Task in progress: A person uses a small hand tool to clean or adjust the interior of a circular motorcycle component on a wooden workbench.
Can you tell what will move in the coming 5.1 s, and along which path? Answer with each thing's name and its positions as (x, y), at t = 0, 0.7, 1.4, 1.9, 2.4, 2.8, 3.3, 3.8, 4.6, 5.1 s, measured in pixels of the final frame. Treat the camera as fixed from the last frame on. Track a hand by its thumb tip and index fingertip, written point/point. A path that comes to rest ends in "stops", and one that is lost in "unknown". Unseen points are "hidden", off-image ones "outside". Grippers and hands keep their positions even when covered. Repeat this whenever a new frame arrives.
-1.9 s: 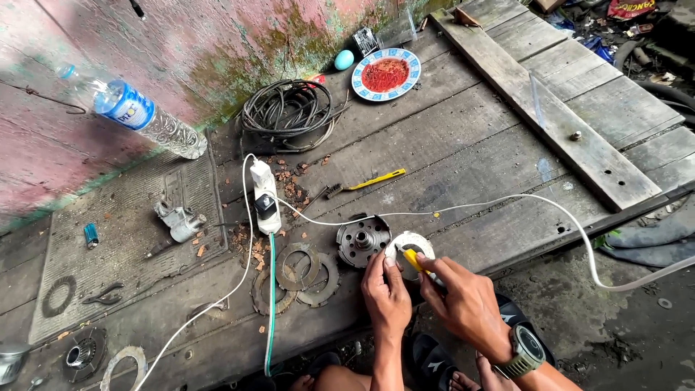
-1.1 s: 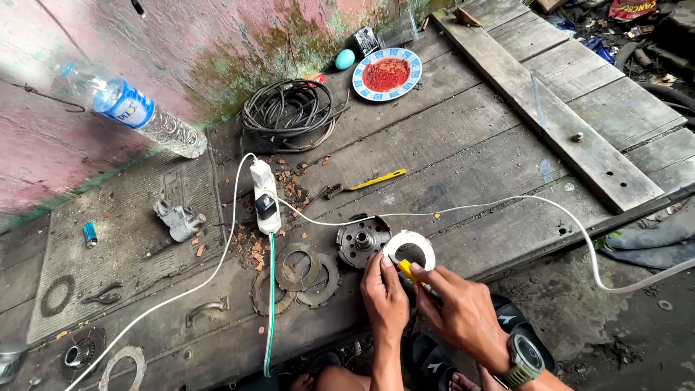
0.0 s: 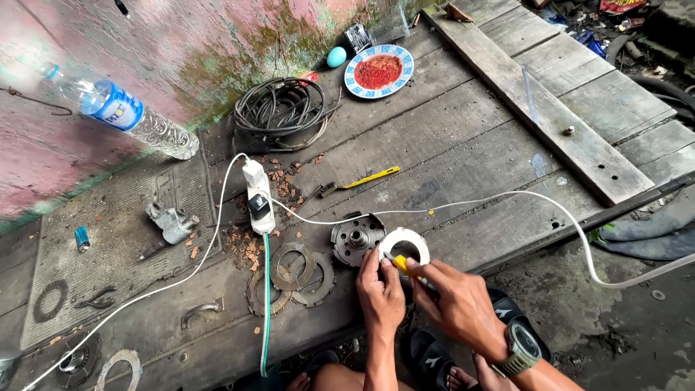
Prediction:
yellow utility knife: (404, 266) (404, 267) (406, 266) (410, 265) (412, 266) (418, 259) (416, 259) (417, 259) (409, 266) (408, 265)
right hand: (413, 284)/(410, 267) (414, 286)/(408, 267) (416, 285)/(410, 267) (419, 282)/(416, 268) (420, 284)/(415, 268) (425, 276)/(424, 261) (426, 277)/(423, 263) (426, 277)/(423, 263) (418, 286)/(412, 269) (417, 284)/(412, 266)

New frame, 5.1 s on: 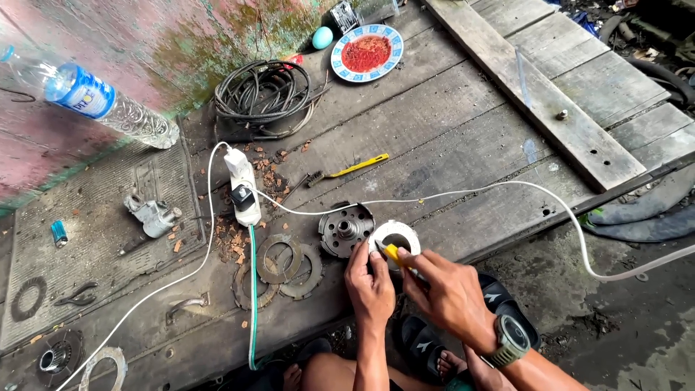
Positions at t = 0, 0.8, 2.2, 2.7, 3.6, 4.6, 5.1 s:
yellow utility knife: (396, 255) (397, 253) (411, 247) (410, 246) (404, 253) stops
right hand: (406, 275)/(401, 257) (406, 271)/(403, 254) (417, 263)/(414, 246) (416, 262)/(414, 247) (412, 270)/(409, 257) stops

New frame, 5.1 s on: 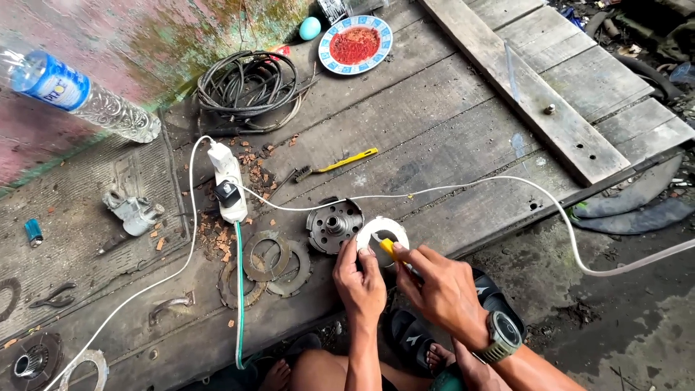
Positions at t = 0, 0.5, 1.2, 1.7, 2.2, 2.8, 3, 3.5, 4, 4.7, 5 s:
left hand: (361, 251)/(365, 233) (361, 253)/(365, 233) (359, 250)/(361, 245) stops

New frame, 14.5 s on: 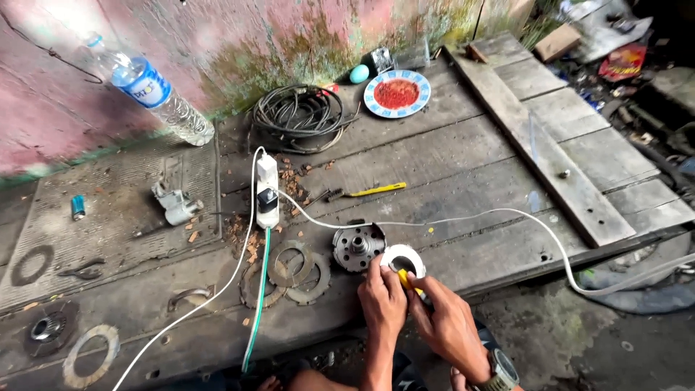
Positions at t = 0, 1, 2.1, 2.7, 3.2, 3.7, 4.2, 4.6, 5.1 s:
yellow utility knife: (407, 281) (408, 282) (412, 282) (421, 270) (418, 275) (418, 277) (414, 279) (419, 273) (420, 275)
right hand: (409, 297)/(410, 285) (412, 298)/(410, 282) (415, 300)/(415, 285) (422, 286)/(421, 276) (420, 289)/(417, 283) (422, 292)/(421, 285) (417, 293)/(416, 281) (422, 287)/(420, 277) (423, 290)/(420, 277)

